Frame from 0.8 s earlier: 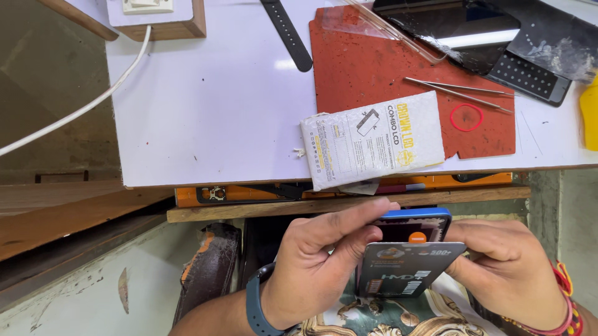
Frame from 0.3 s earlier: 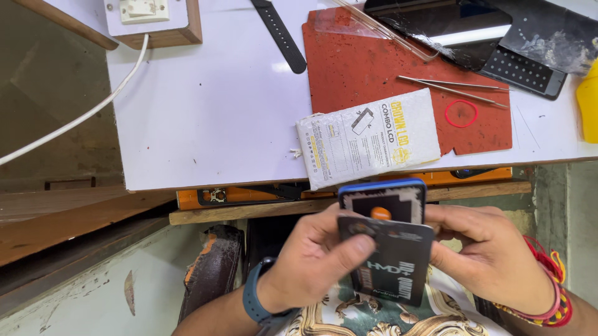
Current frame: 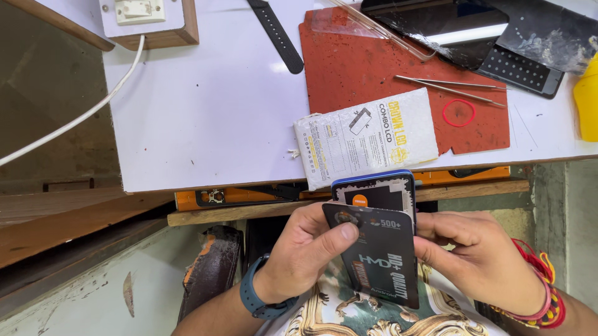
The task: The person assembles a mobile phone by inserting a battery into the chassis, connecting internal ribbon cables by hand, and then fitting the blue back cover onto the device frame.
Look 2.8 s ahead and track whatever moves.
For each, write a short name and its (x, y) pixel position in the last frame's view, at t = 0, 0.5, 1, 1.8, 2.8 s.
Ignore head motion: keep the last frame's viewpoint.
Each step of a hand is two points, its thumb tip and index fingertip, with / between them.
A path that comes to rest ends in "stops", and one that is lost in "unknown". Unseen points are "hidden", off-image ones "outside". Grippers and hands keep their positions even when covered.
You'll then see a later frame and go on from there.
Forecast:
blue phone frame: (378, 202) (365, 191) (368, 166) (349, 171) (367, 184)
black phone screen with printed film: (376, 255) (335, 213) (340, 187) (328, 199) (352, 225)
left hand: (347, 230)/(368, 224) (294, 181)/(319, 169) (286, 166)/(310, 149) (272, 173)/(307, 146) (305, 202)/(328, 186)
right hand: (412, 245)/(401, 222) (396, 231)/(381, 214) (396, 204)/(383, 200) (403, 216)/(415, 218) (394, 209)/(411, 219)

